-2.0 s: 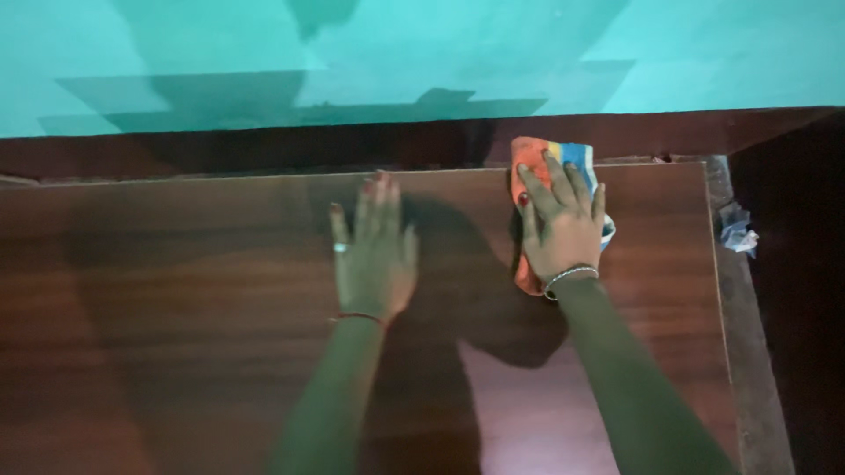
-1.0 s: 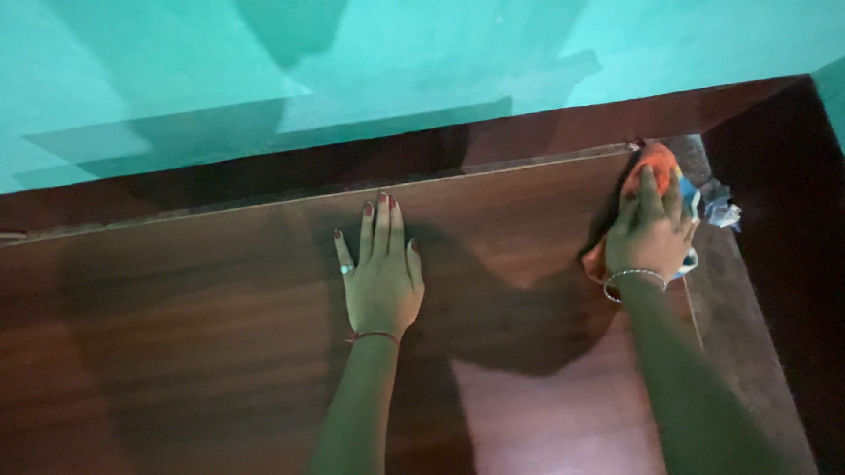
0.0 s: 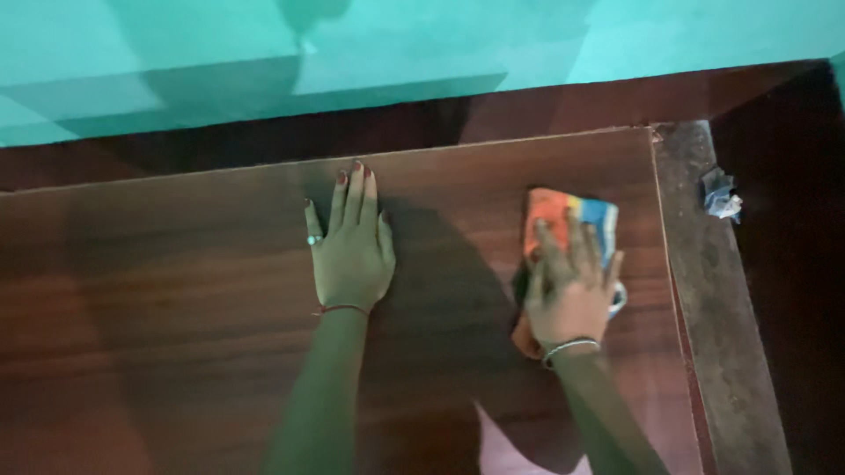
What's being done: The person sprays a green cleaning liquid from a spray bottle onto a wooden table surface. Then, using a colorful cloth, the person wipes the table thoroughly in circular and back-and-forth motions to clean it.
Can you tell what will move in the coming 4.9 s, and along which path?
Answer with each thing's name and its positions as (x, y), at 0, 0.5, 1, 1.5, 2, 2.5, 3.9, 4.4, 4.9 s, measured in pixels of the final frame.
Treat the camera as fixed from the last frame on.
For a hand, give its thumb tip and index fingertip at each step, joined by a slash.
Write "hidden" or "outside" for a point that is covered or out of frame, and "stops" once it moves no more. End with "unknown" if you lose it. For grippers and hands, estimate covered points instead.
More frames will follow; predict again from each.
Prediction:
orange and blue striped cloth: (568, 257) (635, 241) (545, 252) (438, 244) (423, 223) (389, 212) (275, 192) (354, 226) (260, 227)
left hand: (380, 219)/(365, 175) (377, 218)/(365, 172) (386, 225)/(368, 180) (410, 218)/(396, 184) (427, 220)/(405, 191) (431, 245)/(438, 185) (313, 192)/(280, 139) (415, 266)/(401, 206) (317, 230)/(283, 180)
right hand: (541, 265)/(540, 225) (616, 249)/(623, 211) (520, 250)/(526, 215) (453, 233)/(460, 205) (470, 234)/(465, 216) (457, 243)/(472, 209) (450, 222)/(510, 197) (460, 222)/(501, 192) (453, 228)/(507, 203)

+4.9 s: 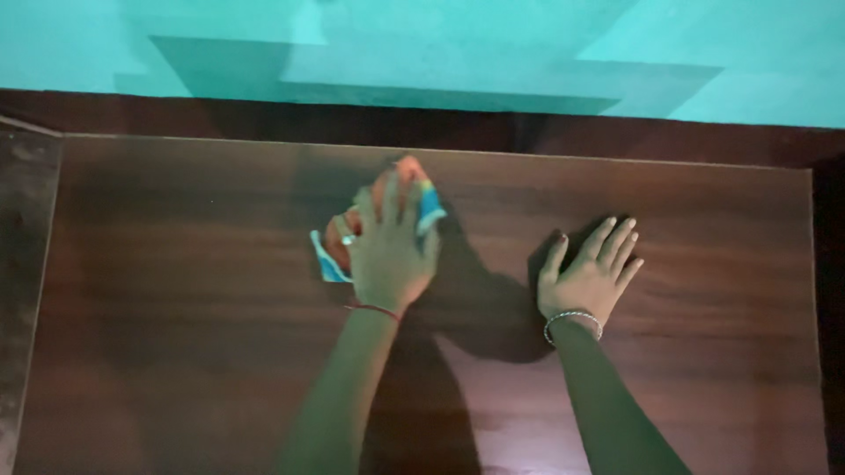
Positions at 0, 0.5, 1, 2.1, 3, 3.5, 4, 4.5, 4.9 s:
orange and blue striped cloth: (383, 219) (543, 204) (488, 170) (344, 167) (317, 193) (185, 154) (148, 201) (208, 242) (191, 231)
left hand: (433, 228)/(414, 176) (589, 230)/(588, 185) (528, 183)/(515, 139) (386, 178)/(377, 136) (358, 210)/(357, 173) (223, 151)/(211, 117) (187, 193)/(154, 162) (243, 245)/(223, 207) (231, 234)/(240, 202)
right hand: (562, 239)/(618, 218) (560, 241)/(622, 214) (586, 225)/(635, 203) (432, 171)/(469, 135) (421, 185)/(449, 146) (420, 185)/(453, 142) (422, 183)/(459, 145) (368, 211)/(390, 166) (348, 211)/(360, 163)

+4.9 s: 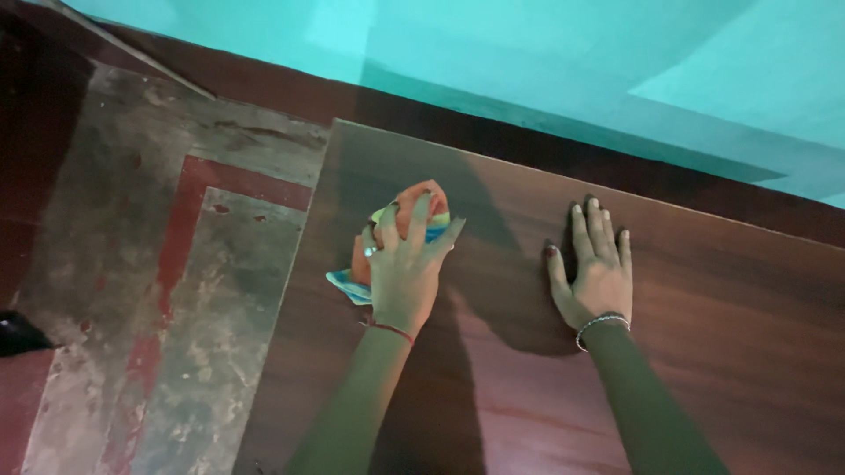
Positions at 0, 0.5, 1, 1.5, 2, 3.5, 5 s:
orange and blue striped cloth: (396, 241) (399, 241) (408, 240) (405, 236) (424, 224) (416, 181) (530, 246)
left hand: (433, 252)/(455, 222) (440, 255)/(454, 221) (442, 256)/(461, 220) (432, 253)/(442, 210) (454, 241)/(444, 193) (442, 189)/(435, 141) (555, 265)/(528, 218)
right hand: (555, 250)/(580, 205) (553, 251)/(579, 206) (557, 252)/(582, 207) (557, 252)/(584, 208) (563, 248)/(590, 202) (582, 244)/(589, 203) (575, 283)/(558, 245)

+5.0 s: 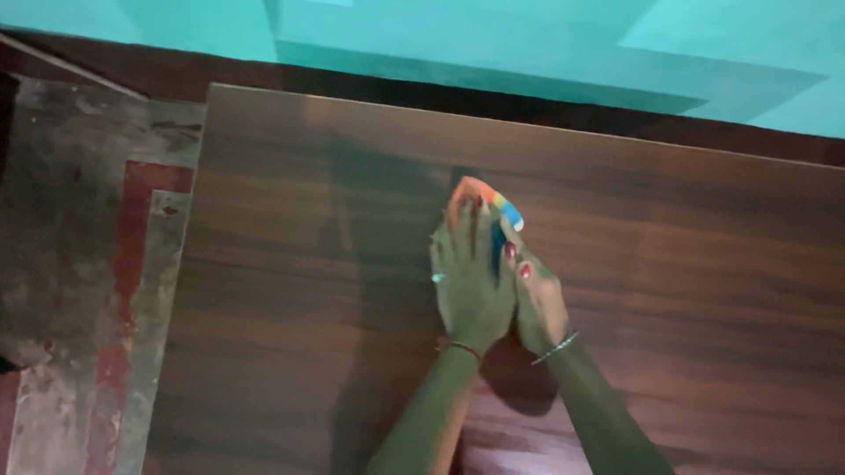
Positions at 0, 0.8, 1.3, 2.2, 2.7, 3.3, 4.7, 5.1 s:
orange and blue striped cloth: (481, 231) (560, 233) (650, 215) (657, 218) (772, 237) (669, 249) (752, 269) outside
left hand: (508, 247)/(476, 201) (485, 226)/(454, 178) (446, 190)/(410, 142) (475, 172)/(431, 131) (472, 162)/(439, 125) (610, 238)/(602, 191) (578, 238)/(566, 195) (580, 236)/(567, 195)
right hand: (526, 264)/(511, 226) (525, 265)/(522, 225) (608, 239)/(618, 201) (613, 237)/(615, 201) (722, 248)/(732, 214) (631, 277)/(624, 244) (707, 291)/(722, 252) (835, 291)/outside

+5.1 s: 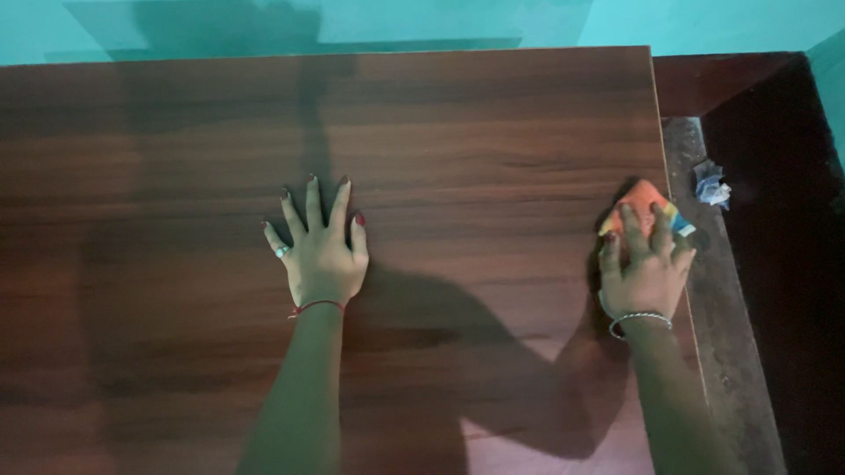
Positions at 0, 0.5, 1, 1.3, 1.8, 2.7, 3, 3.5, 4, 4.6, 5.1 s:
orange and blue striped cloth: (644, 227) (648, 252) (472, 233) (374, 241) (367, 238) (357, 144) (249, 162) (283, 243) (322, 270) (124, 281) (117, 285)
left hand: (356, 221)/(343, 183) (360, 223)/(344, 183) (350, 219)/(329, 174) (338, 216)/(317, 171) (373, 227)/(333, 176) (391, 148)/(387, 108) (288, 157)/(271, 118) (322, 249)/(286, 204) (356, 285)/(351, 242) (170, 278)/(157, 242) (164, 283)/(146, 247)
right hand: (613, 238)/(626, 204) (616, 250)/(650, 222) (442, 245)/(458, 205) (429, 241)/(456, 203) (449, 251)/(488, 219) (463, 254)/(496, 217) (463, 258)/(497, 223) (453, 259)/(487, 226) (443, 265)/(479, 233) (435, 262)/(470, 232) (293, 279)/(319, 244)

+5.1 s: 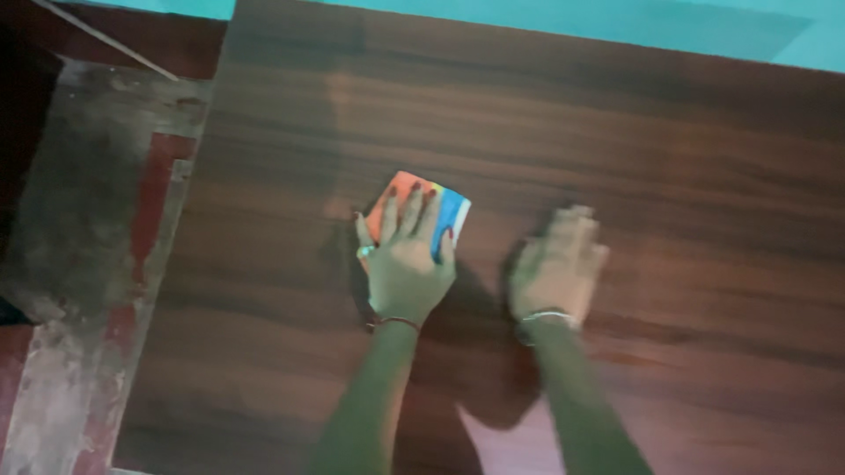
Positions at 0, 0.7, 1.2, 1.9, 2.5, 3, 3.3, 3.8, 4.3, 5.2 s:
orange and blue striped cloth: (413, 227) (373, 139) (312, 178) (386, 129) (234, 141) (311, 212) (424, 242) (312, 224) (191, 256) (363, 292)
left hand: (444, 231)/(432, 192) (406, 145)/(400, 111) (350, 176)/(324, 141) (415, 135)/(412, 98) (266, 135)/(247, 104) (347, 206)/(327, 169) (456, 253)/(437, 210) (347, 222)/(328, 185) (231, 248)/(201, 218) (406, 285)/(362, 246)
right hand: (536, 247)/(567, 214) (484, 228)/(510, 188) (494, 226)/(519, 184) (499, 228)/(524, 186) (502, 225)/(526, 185) (504, 226)/(531, 186) (500, 231)/(526, 189) (492, 233)/(515, 191) (493, 222)/(517, 181) (483, 216)/(509, 176)

